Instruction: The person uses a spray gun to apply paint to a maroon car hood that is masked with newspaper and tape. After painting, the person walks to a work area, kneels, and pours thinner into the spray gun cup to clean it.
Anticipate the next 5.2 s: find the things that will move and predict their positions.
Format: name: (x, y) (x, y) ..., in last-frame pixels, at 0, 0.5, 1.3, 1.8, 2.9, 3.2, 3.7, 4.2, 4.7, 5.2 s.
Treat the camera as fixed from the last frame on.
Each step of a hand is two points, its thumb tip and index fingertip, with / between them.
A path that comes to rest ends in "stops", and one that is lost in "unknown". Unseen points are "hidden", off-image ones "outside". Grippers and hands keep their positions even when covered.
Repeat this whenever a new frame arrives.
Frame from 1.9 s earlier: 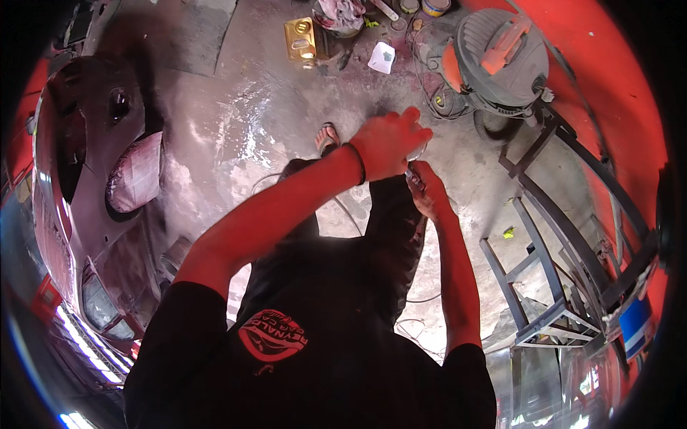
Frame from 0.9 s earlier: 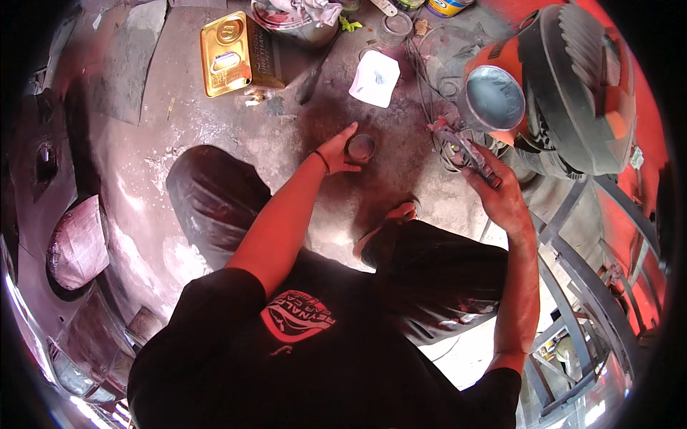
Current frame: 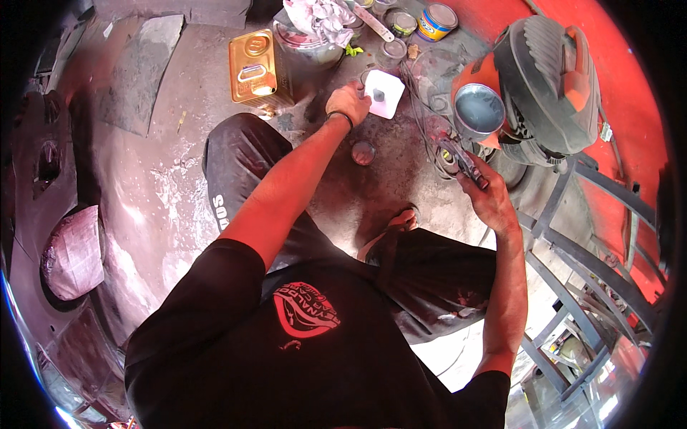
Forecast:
spray gun with metal cup: (467, 137) (445, 131) (439, 119) (436, 115) (429, 101) (431, 95) (421, 95) (425, 113) (465, 134) (403, 144)
gold paint thinner can: (258, 68) (258, 68) (258, 68) (258, 68) (258, 68) (258, 68) (258, 58) (249, 68) (247, 67) (230, 75)
left hand: (370, 100)/(358, 89) (377, 102)/(370, 92) (376, 98)/(372, 93) (379, 98)/(375, 94) (377, 99)/(371, 92) (374, 95)/(362, 86) (289, 58)/(243, 37) (256, 79)/(237, 48) (260, 99)/(211, 87) (228, 83)/(198, 73)
right hand: (460, 176)/(462, 153) (445, 166)/(446, 149) (441, 154)/(449, 150) (445, 150)/(451, 149) (447, 140)/(453, 135) (451, 135)/(455, 130) (433, 134)/(441, 134) (416, 148)/(423, 146) (426, 157)/(439, 141) (380, 166)/(392, 148)

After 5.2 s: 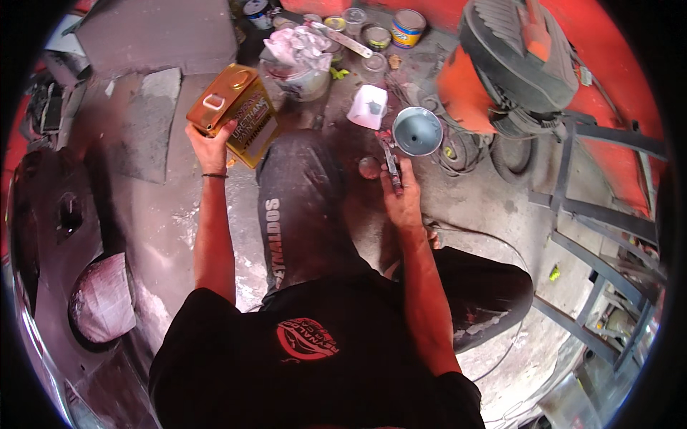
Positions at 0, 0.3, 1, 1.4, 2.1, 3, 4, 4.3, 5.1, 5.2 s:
spray gun with metal cup: (403, 148) (369, 138) (362, 138) (356, 136) (355, 139) (388, 136) (455, 106) (446, 122) (443, 113) (437, 111)
gold paint thinner can: (234, 113) (232, 103) (252, 92) (244, 83) (245, 84) (245, 99) (256, 130) stops
left hand: (233, 120)/(205, 114) (193, 103)/(200, 53) (260, 94)/(314, 22) (285, 72)/(326, 32) (302, 75)/(337, 47) (215, 119)/(230, 26) (267, 158)/(228, 146) (286, 148)/(282, 141) (359, 106)/(353, 105) (358, 106)/(353, 104)
right hand: (385, 173)/(394, 154) (371, 173)/(372, 150) (376, 178)/(372, 154) (369, 174)/(368, 154) (365, 173)/(367, 157) (380, 175)/(382, 161) (438, 141)/(436, 134) (443, 146)/(433, 155) (425, 133)/(428, 141) (419, 129)/(423, 135)

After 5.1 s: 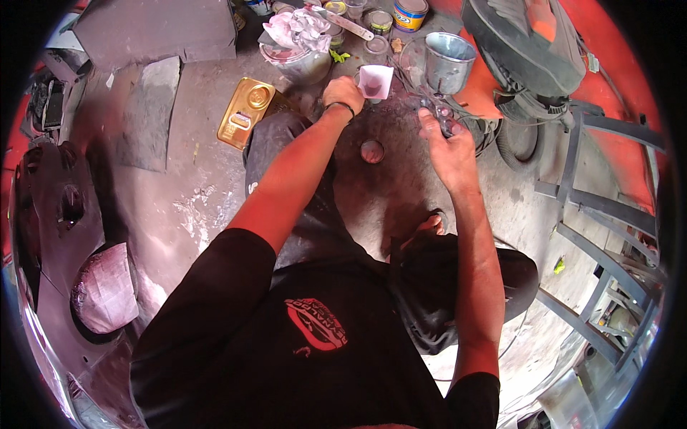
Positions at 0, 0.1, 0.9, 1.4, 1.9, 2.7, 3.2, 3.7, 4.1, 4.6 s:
spray gun with metal cup: (442, 93) (436, 91) (443, 87) (426, 80) (456, 64) (471, 60) (465, 57) (470, 58) (421, 78) (466, 55)
white paper paint strainer: (375, 83) (373, 84) (377, 79) (377, 80) (389, 94) (446, 161) (453, 160) (458, 159) (396, 56) (444, 146)
left hand: (357, 90)/(351, 89) (356, 89)/(351, 88) (357, 80)/(352, 79) (364, 85)/(363, 83) (366, 81)/(369, 74) (436, 150)/(441, 141) (445, 147)/(452, 144) (446, 144)/(453, 135) (385, 67)/(385, 63) (434, 137)/(440, 131)
right hand: (424, 113)/(427, 122) (417, 109)/(423, 116) (425, 105)/(430, 114) (410, 100)/(417, 108) (440, 83)/(436, 91) (467, 66)/(451, 68) (459, 67)/(446, 69) (465, 64)/(455, 71) (414, 99)/(410, 104) (459, 66)/(446, 70)

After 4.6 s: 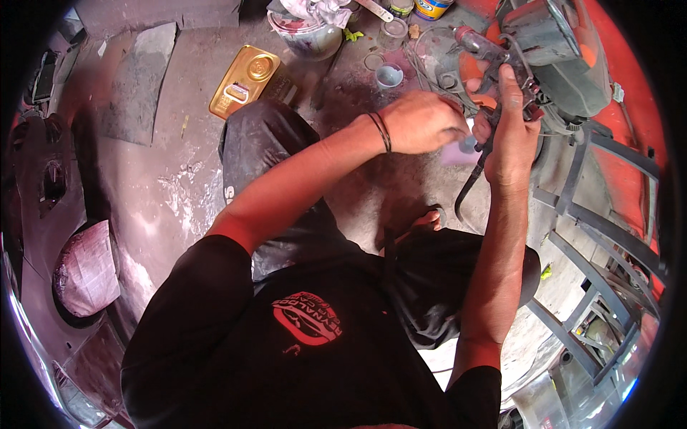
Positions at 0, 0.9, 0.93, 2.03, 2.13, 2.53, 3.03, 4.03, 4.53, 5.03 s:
spray gun with metal cup: (512, 62) (528, 69) (529, 68) (450, 77) (448, 77) (447, 76) (450, 75) (444, 62) (452, 71) (451, 68)
white paper paint strainer: (463, 147) (483, 174) (484, 173) (411, 64) stops
left hand: (456, 136)/(461, 131) (477, 153)/(482, 147) (477, 153)/(482, 147) (387, 63)/(397, 57) (385, 62)/(395, 53) (388, 67)/(399, 57) (390, 67)/(401, 55) (389, 75)/(399, 58) (393, 71)/(406, 53) (391, 67)/(403, 51)
right hand: (504, 72)/(486, 72) (522, 75)/(502, 71) (521, 76)/(503, 72) (436, 91)/(435, 98) (433, 92)/(434, 98) (428, 91)/(432, 97) (432, 89)/(436, 94) (429, 82)/(431, 91) (436, 87)/(438, 87) (434, 84)/(435, 81)

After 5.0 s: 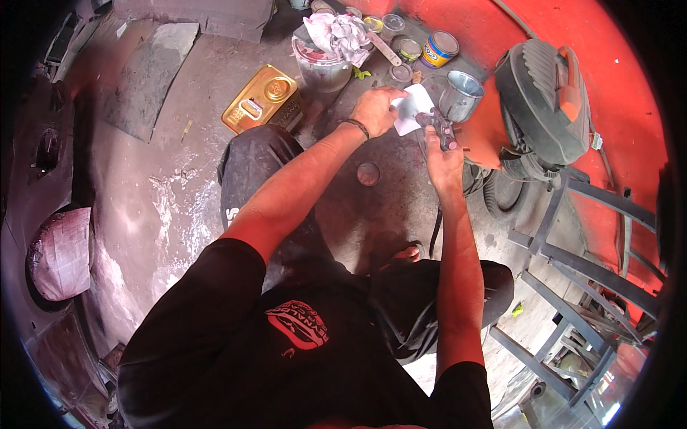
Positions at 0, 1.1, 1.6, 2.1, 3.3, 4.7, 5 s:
spray gun with metal cup: (447, 116) (443, 115) (441, 115) (450, 115) (438, 118) (474, 112) (474, 112)
white paper paint strainer: (411, 108) (411, 107) (408, 106) (410, 110) (406, 108) (397, 113) (399, 113)
left hand: (393, 109)/(406, 95) (392, 110)/(406, 95) (390, 111)/(404, 95) (391, 115)/(406, 97) (387, 110)/(399, 95) (384, 118)/(389, 92) (384, 105)/(387, 78)
right hand: (430, 129)/(431, 127) (428, 129)/(428, 128) (425, 130)/(424, 128) (431, 127)/(431, 129) (422, 132)/(424, 132) (456, 132)/(452, 132) (445, 133)/(446, 130)

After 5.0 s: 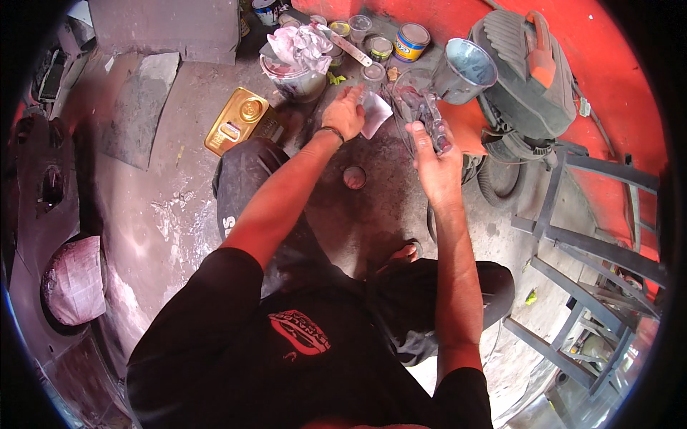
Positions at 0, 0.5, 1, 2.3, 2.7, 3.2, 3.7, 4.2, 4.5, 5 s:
spray gun with metal cup: (442, 99) (413, 127) (394, 134) (354, 135) (356, 137) (373, 125) (459, 121) (486, 115) (498, 132) (521, 160)
gold paint thinner can: (242, 122) (242, 122) (247, 108) (229, 70) (237, 72) (250, 63) (235, 95) (234, 115) stops
left hand: (361, 107)/(361, 81) (215, 175)/(194, 158) (249, 123)/(216, 104) (276, 73)/(339, 23) (293, 74)/(364, 26) (247, 79)/outside (230, 121)/(198, 82) (238, 141)/(198, 130) (413, 181)/(425, 178) (457, 218)/(466, 225)
right hand: (414, 126)/(417, 123) (394, 154)/(404, 131) (381, 169)/(389, 150) (363, 170)/(364, 154) (363, 173)/(366, 156) (376, 166)/(381, 148) (441, 150)/(442, 138) (467, 137)/(462, 135) (473, 141)/(466, 137) (506, 165)/(496, 154)

